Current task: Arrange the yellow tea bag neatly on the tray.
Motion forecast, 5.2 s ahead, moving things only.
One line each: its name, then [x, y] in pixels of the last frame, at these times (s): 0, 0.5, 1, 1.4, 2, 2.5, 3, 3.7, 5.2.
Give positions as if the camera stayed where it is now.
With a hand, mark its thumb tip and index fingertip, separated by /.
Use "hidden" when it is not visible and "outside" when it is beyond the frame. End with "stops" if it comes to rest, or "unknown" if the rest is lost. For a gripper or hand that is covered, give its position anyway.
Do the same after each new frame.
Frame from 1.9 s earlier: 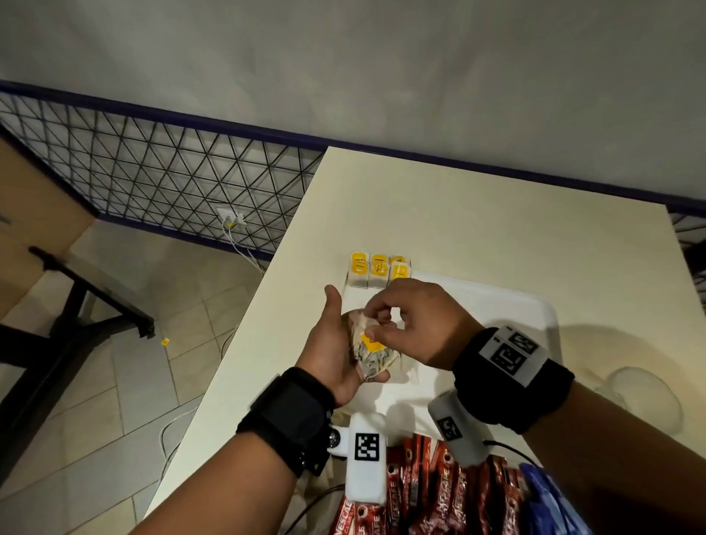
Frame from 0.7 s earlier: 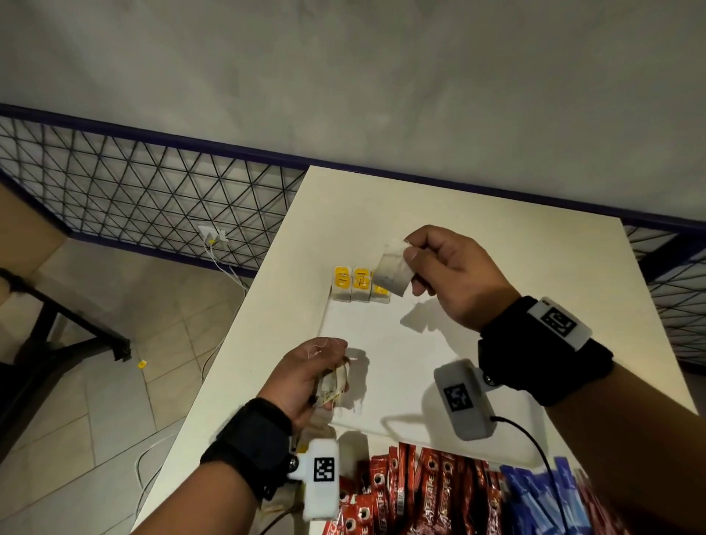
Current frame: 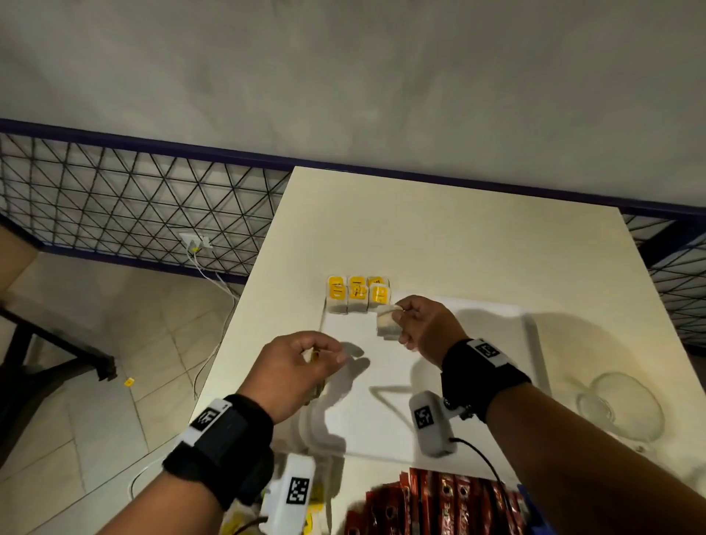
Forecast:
bunch of yellow-tagged tea bags: [314, 370] [286, 373] [284, 380] [279, 385] [290, 380] [347, 391] [358, 393] [334, 378] [312, 383]
tea bag with yellow tag: [388, 322] [379, 307] [378, 307] [378, 306] [379, 302] [379, 302] [379, 302] hidden hidden
tea bag with yellow tag: hidden hidden hidden hidden hidden hidden [368, 380] [337, 361] [316, 358]
left hand: [343, 353]/[339, 353] [309, 359]/[307, 354] [307, 365]/[306, 358] [304, 369]/[302, 360] [285, 327]/[306, 351] [351, 342]/[362, 355] [358, 333]/[390, 344] [332, 341]/[354, 334] [321, 337]/[339, 339]
right hand: [396, 314]/[393, 318] [385, 300]/[387, 302] [389, 300]/[388, 298] [383, 300]/[386, 303] [332, 360]/[309, 352] [371, 383]/[360, 372] [364, 358]/[364, 353] [347, 370]/[322, 340] [318, 334]/[301, 338]

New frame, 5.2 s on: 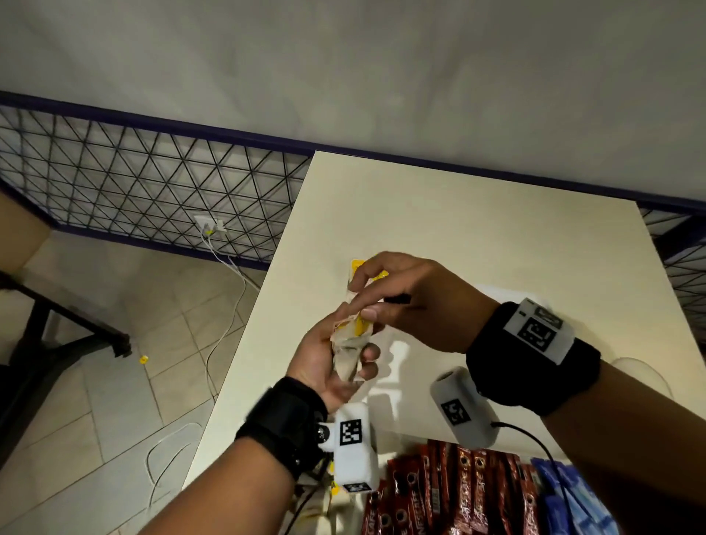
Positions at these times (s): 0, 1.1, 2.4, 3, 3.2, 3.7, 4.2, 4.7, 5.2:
bunch of yellow-tagged tea bags: [347, 353] [317, 329] [295, 324] [304, 326] [318, 324] [317, 324] [334, 273] [327, 326] [302, 307]
tea bag with yellow tag: [355, 329] [360, 292] [374, 276] [377, 277] [379, 278] [377, 277] [386, 266] hidden hidden
tea bag with yellow tag: hidden hidden hidden hidden hidden hidden hidden [344, 333] [354, 312]
left hand: [355, 311]/[375, 313] [347, 316]/[344, 318] [324, 313]/[319, 309] [330, 309]/[329, 312] [345, 311]/[343, 310] [343, 308]/[343, 310] [367, 242]/[358, 241] [326, 293]/[350, 300] [347, 316]/[337, 280]
right hand: [362, 305]/[345, 308] [361, 293]/[356, 292] [384, 278]/[378, 277] [394, 292]/[392, 291] [396, 298]/[395, 297] [380, 295]/[383, 289] [332, 353]/[320, 306] [347, 286]/[356, 309] [355, 263]/[357, 280]

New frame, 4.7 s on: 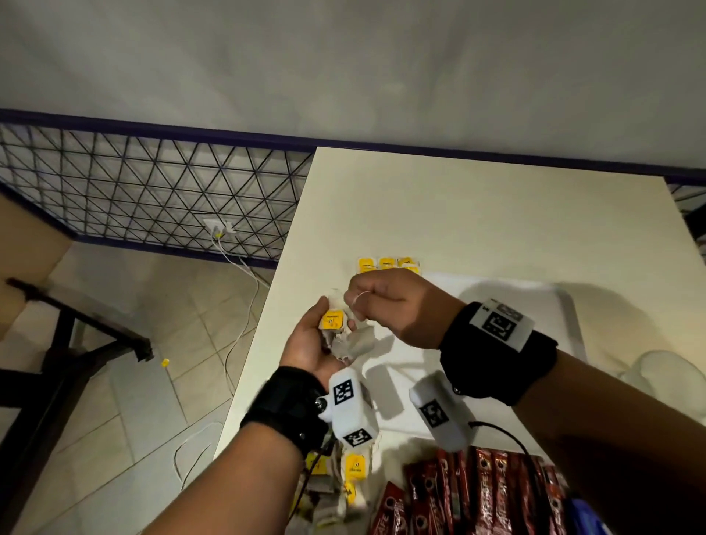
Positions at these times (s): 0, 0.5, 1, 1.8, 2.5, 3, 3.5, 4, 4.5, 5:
bunch of yellow-tagged tea bags: [334, 331] [303, 318] [349, 340] [349, 362] [332, 349] [327, 349] [327, 352] [330, 350] [320, 321] [353, 340]
tea bag with yellow tag: [351, 340] [356, 323] [367, 303] [369, 322] [365, 290] stops
left hand: [332, 298]/[357, 304] [350, 326]/[339, 287] [367, 306]/[363, 326] [371, 323]/[359, 342] [338, 321]/[340, 335] [339, 320]/[342, 334] [338, 324]/[342, 334] [341, 321]/[347, 330] [322, 291]/[327, 302] [341, 288]/[361, 314]
right hand: [350, 293]/[360, 317] [355, 271]/[358, 289] [386, 273]/[370, 268] [367, 319]/[366, 283] [368, 281]/[366, 276] [372, 280]/[372, 274] [376, 280]/[374, 267] [372, 295]/[365, 292] [359, 283]/[355, 288] [366, 324]/[373, 318]

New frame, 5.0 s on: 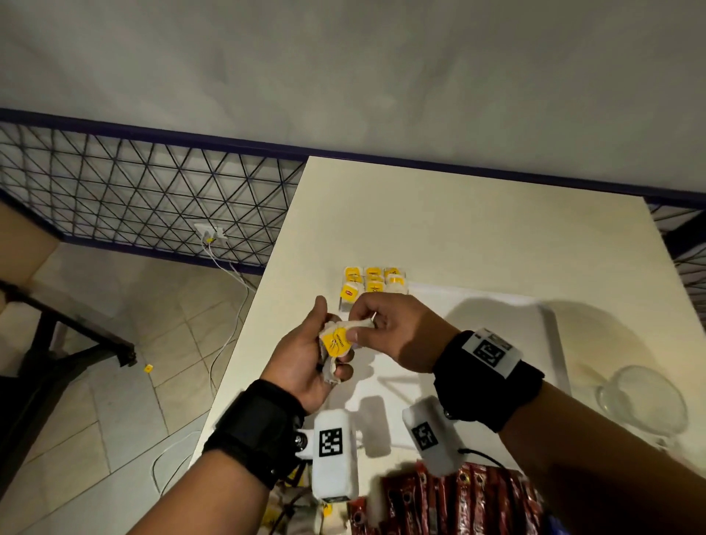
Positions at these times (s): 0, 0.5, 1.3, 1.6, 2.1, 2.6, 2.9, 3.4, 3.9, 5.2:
bunch of yellow-tagged tea bags: [333, 349] [358, 346] [335, 356] [347, 345] [320, 352] [309, 353] [311, 356] [306, 351] [323, 355] [322, 335]
white tea bag: [355, 327] [406, 356] [390, 362] [376, 334] [409, 306] [394, 299] [394, 298] [388, 289] stops
tea bag with yellow tag: hidden hidden hidden hidden hidden hidden hidden hidden [333, 324] [371, 328]
left hand: [323, 297]/[342, 323] [378, 340]/[380, 339] [351, 342]/[355, 321] [363, 322]/[363, 330] [335, 335]/[334, 338] [323, 337]/[324, 337] [325, 341]/[326, 340] [317, 328]/[314, 338] [328, 307]/[339, 317] [347, 339]/[344, 337]
right hand: [346, 333]/[353, 327] [388, 340]/[385, 323] [376, 325]/[377, 329] [378, 313]/[377, 310] [416, 301]/[413, 305] [405, 299]/[406, 302] [406, 298]/[409, 305] [394, 286]/[401, 293] [341, 321]/[337, 320] [372, 320]/[365, 319]

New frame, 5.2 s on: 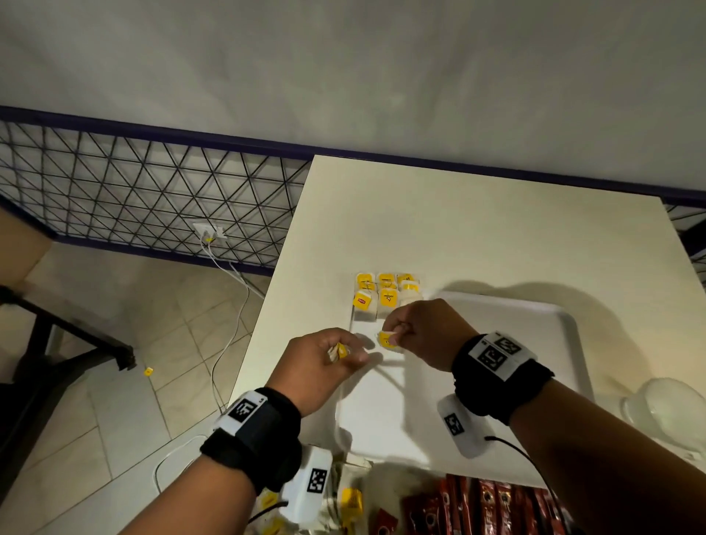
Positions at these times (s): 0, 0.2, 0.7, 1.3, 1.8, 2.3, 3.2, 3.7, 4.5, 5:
bunch of yellow-tagged tea bags: [340, 352] [328, 352] [322, 352] [330, 369] [339, 381] [338, 379] hidden hidden hidden hidden
tea bag with yellow tag: [388, 341] [385, 331] [387, 311] hidden hidden [388, 316] stops
tea bag with yellow tag: hidden hidden hidden [329, 350] [339, 369] [343, 366] [365, 328] [369, 340] [359, 329] [360, 312]
left hand: [367, 355]/[364, 354] [352, 354]/[351, 353] [348, 353]/[342, 352] [296, 310]/[351, 330] [316, 316]/[361, 342] [322, 311]/[360, 337] [351, 313]/[348, 336] [361, 326]/[358, 342] [336, 337]/[341, 341] [342, 337]/[346, 344]
right hand: [391, 333]/[383, 331] [389, 323]/[384, 321] [390, 307]/[391, 303] [352, 323]/[345, 325] [357, 315]/[363, 318] [366, 285]/[369, 290] [382, 292]/[387, 294] [368, 325]/[367, 304] [357, 323]/[362, 325] [373, 305]/[368, 305]

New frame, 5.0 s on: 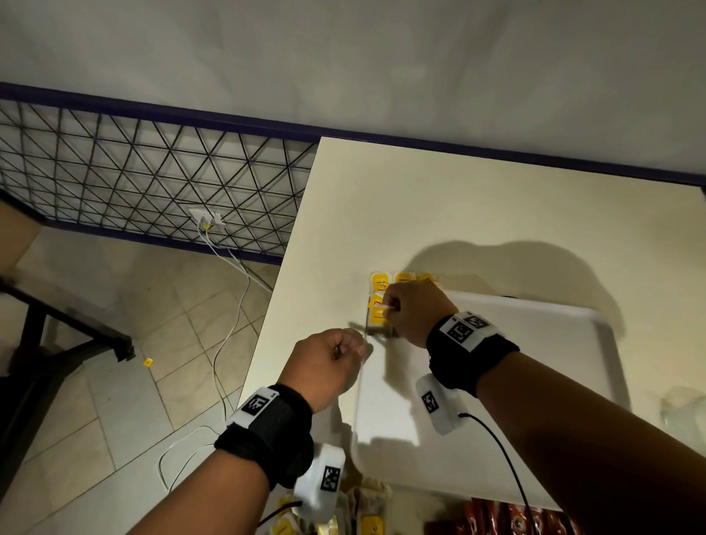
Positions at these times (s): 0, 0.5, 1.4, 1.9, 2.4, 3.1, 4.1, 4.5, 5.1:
bunch of yellow-tagged tea bags: hidden hidden [372, 352] [383, 371] hidden hidden hidden hidden hidden
tea bag with yellow tag: hidden hidden [391, 349] [428, 371] [436, 364] [434, 343] hidden hidden hidden
tea bag with yellow tag: hidden hidden hidden hidden hidden hidden [401, 363] [412, 345] [420, 367]
left hand: [358, 349]/[363, 357] [382, 332]/[384, 329] [345, 305]/[385, 317] [384, 344]/[388, 334] [442, 364]/[430, 368] [389, 365]/[399, 365] [336, 314]/[405, 329] [372, 322]/[398, 321] [403, 361]/[400, 354]
right hand: [391, 310]/[384, 309] [419, 323]/[412, 322] [409, 340]/[389, 332] [430, 356]/[437, 350] [439, 347]/[449, 336] [443, 334]/[443, 338] [391, 387]/[388, 364] [412, 340]/[416, 348] [417, 344]/[420, 343]

